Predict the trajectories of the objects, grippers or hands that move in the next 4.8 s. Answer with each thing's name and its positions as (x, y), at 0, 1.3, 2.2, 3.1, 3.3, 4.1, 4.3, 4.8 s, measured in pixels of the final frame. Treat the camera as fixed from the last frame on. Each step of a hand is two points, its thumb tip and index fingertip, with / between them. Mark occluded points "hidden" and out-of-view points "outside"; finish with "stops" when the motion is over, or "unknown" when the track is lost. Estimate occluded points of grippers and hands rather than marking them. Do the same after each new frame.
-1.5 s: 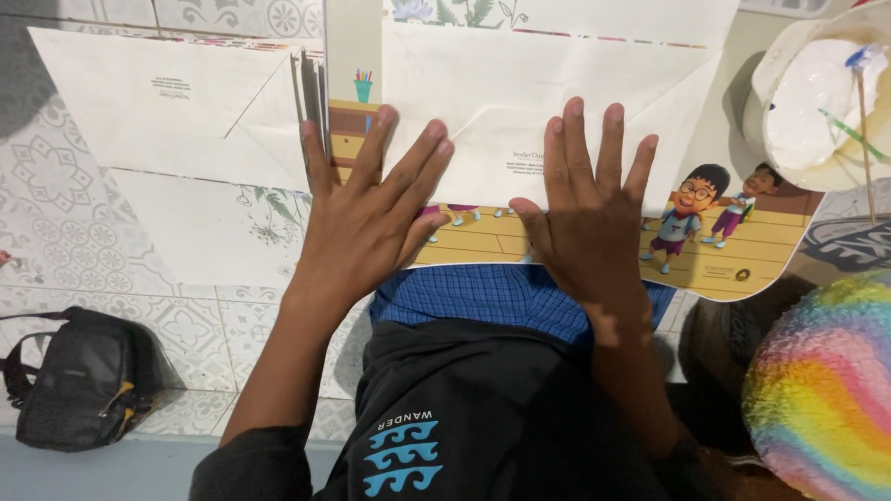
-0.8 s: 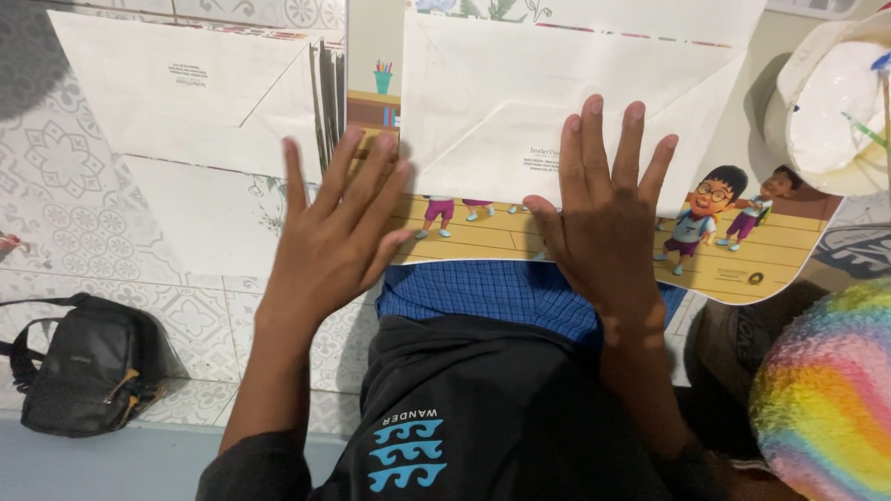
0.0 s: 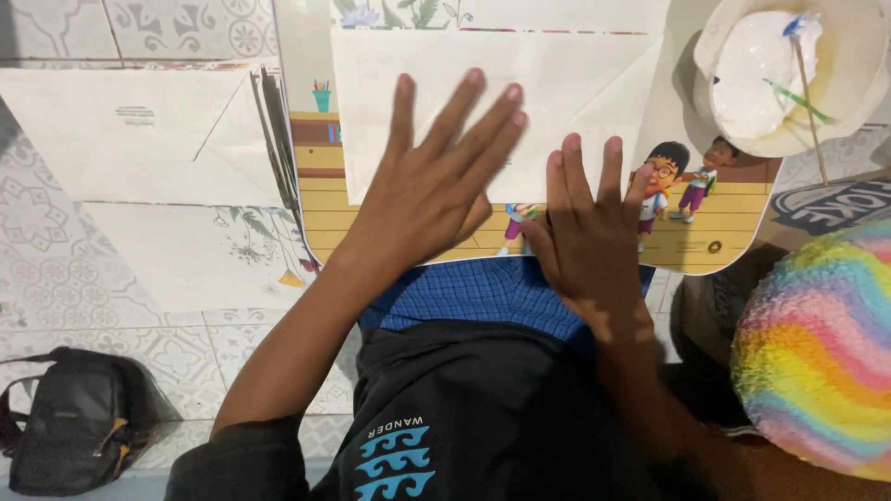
white paper bag with floral print: (498, 35) (501, 37) (464, 74) (376, 115) (379, 99) (446, 152) (468, 149) (488, 163)
left hand: (486, 187)/(521, 113) (522, 190)/(535, 114) (462, 286)/(482, 260) (325, 308)/(306, 240) (257, 278)/(268, 233) (272, 81)/(275, 9) (327, 50)/outside (367, 52)/outside
right hand: (520, 219)/(553, 158) (561, 246)/(598, 189) (538, 258)/(529, 220) (533, 169)/(511, 152) (500, 230)/(491, 188) (578, 195)/(596, 148) (573, 224)/(592, 183) (557, 163)/(588, 109)

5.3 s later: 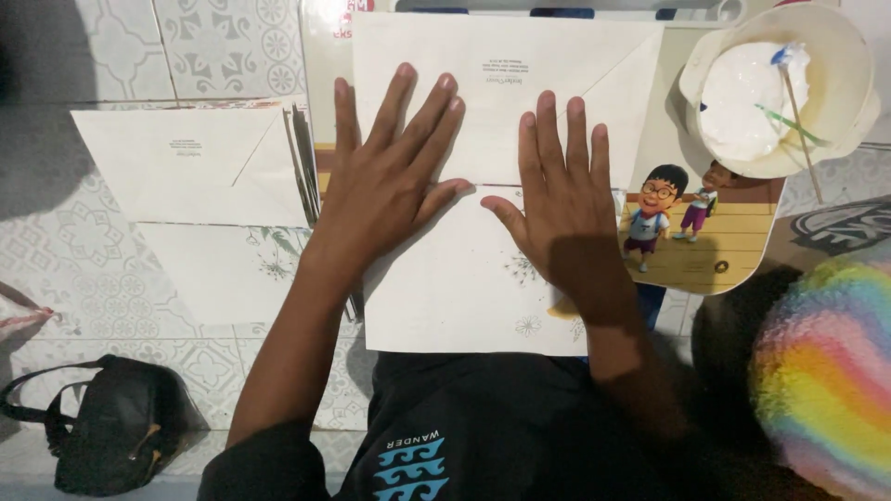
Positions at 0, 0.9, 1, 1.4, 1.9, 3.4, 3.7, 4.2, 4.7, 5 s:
left hand: (473, 186)/(459, 101) (449, 174)/(444, 114) (450, 165)/(444, 108) (494, 175)/(487, 89) (516, 123)/(517, 44) (430, 79)/outside (500, 103)/(495, 26) (483, 97)/(464, 12) (530, 124)/(533, 43) (504, 107)/(504, 35)
right hand: (480, 201)/(526, 121) (485, 189)/(533, 105) (485, 188)/(534, 104) (486, 191)/(536, 107) (508, 182)/(573, 104) (518, 115)/(603, 23) (512, 128)/(597, 32) (516, 152)/(602, 71) (497, 147)/(576, 56) (512, 107)/(620, 22)

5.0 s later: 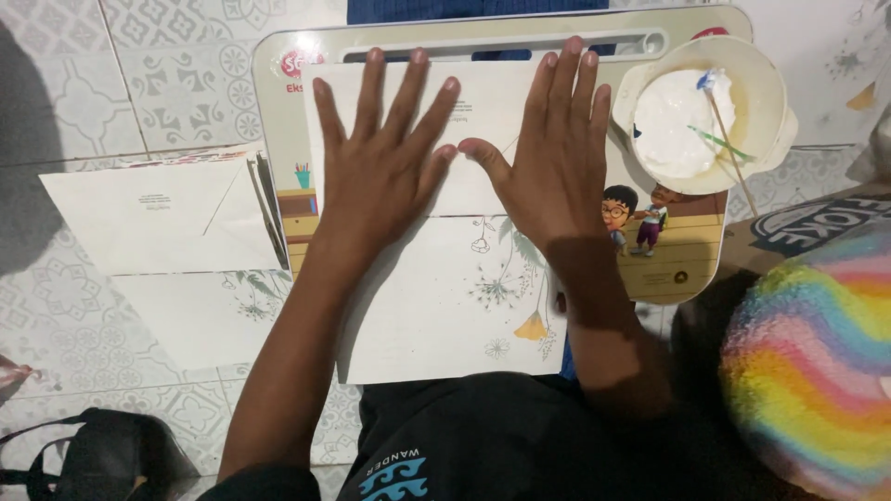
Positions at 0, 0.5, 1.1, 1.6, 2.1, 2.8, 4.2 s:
left hand: (452, 145)/(446, 79) (351, 126)/(333, 61) (408, 140)/(382, 71) (416, 149)/(417, 89) (393, 132)/(384, 71) (395, 137)/(361, 64) (372, 123)/(354, 61)
right hand: (463, 141)/(553, 59) (467, 137)/(549, 62) (430, 220)/(480, 130) (450, 218)/(508, 129) (459, 210)/(520, 124) (457, 216)/(517, 126) (461, 202)/(517, 120)

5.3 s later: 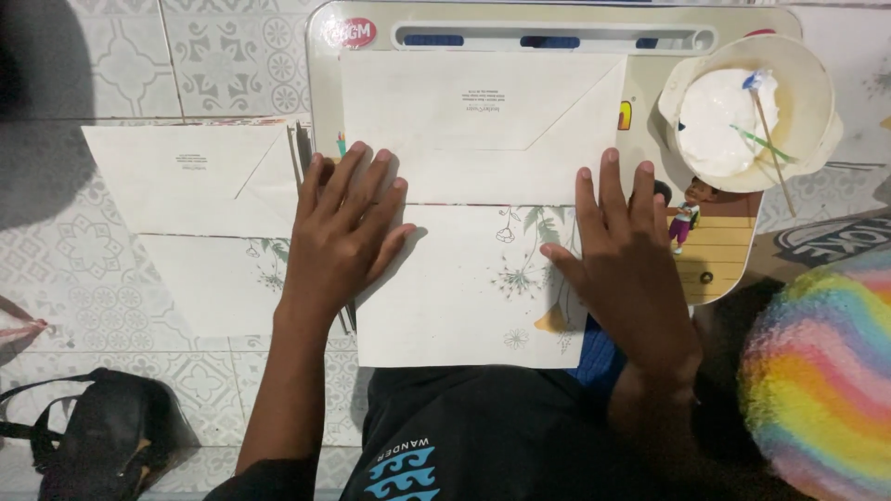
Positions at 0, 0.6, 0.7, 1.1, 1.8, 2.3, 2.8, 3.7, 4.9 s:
white paper bag with floral print: (476, 207) (471, 199) (471, 199) (471, 199) (464, 193) (468, 195) stops
left hand: (413, 222)/(404, 183) (393, 215)/(366, 157) (390, 215)/(367, 160) (361, 218)/(348, 182) (398, 135)/(380, 71) (416, 153)/(409, 100) (411, 164)/(394, 120) (479, 165)/(439, 77) (513, 132)/(513, 59)
right hand: (540, 248)/(580, 176) (553, 245)/(585, 181) (554, 245)/(585, 182) (559, 243)/(587, 180) (562, 243)/(585, 181) (560, 246)/(586, 183) (561, 248)/(589, 184) (538, 240)/(581, 162) (522, 224)/(548, 151)

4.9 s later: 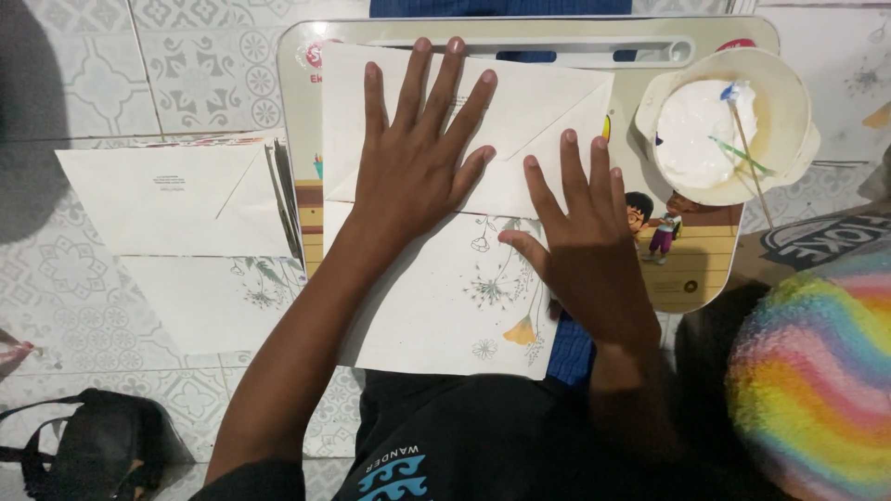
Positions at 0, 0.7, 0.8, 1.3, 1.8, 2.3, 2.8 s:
left hand: (495, 145)/(492, 74) (496, 145)/(494, 73) (495, 145)/(494, 72) (494, 146)/(507, 84) (497, 148)/(494, 73) (440, 117)/(423, 46) (478, 130)/(460, 54)
right hand: (507, 236)/(530, 165) (511, 224)/(557, 151) (501, 207)/(556, 130) (484, 190)/(552, 97) (494, 142)/(588, 68) (465, 178)/(553, 90) (469, 174)/(553, 87)

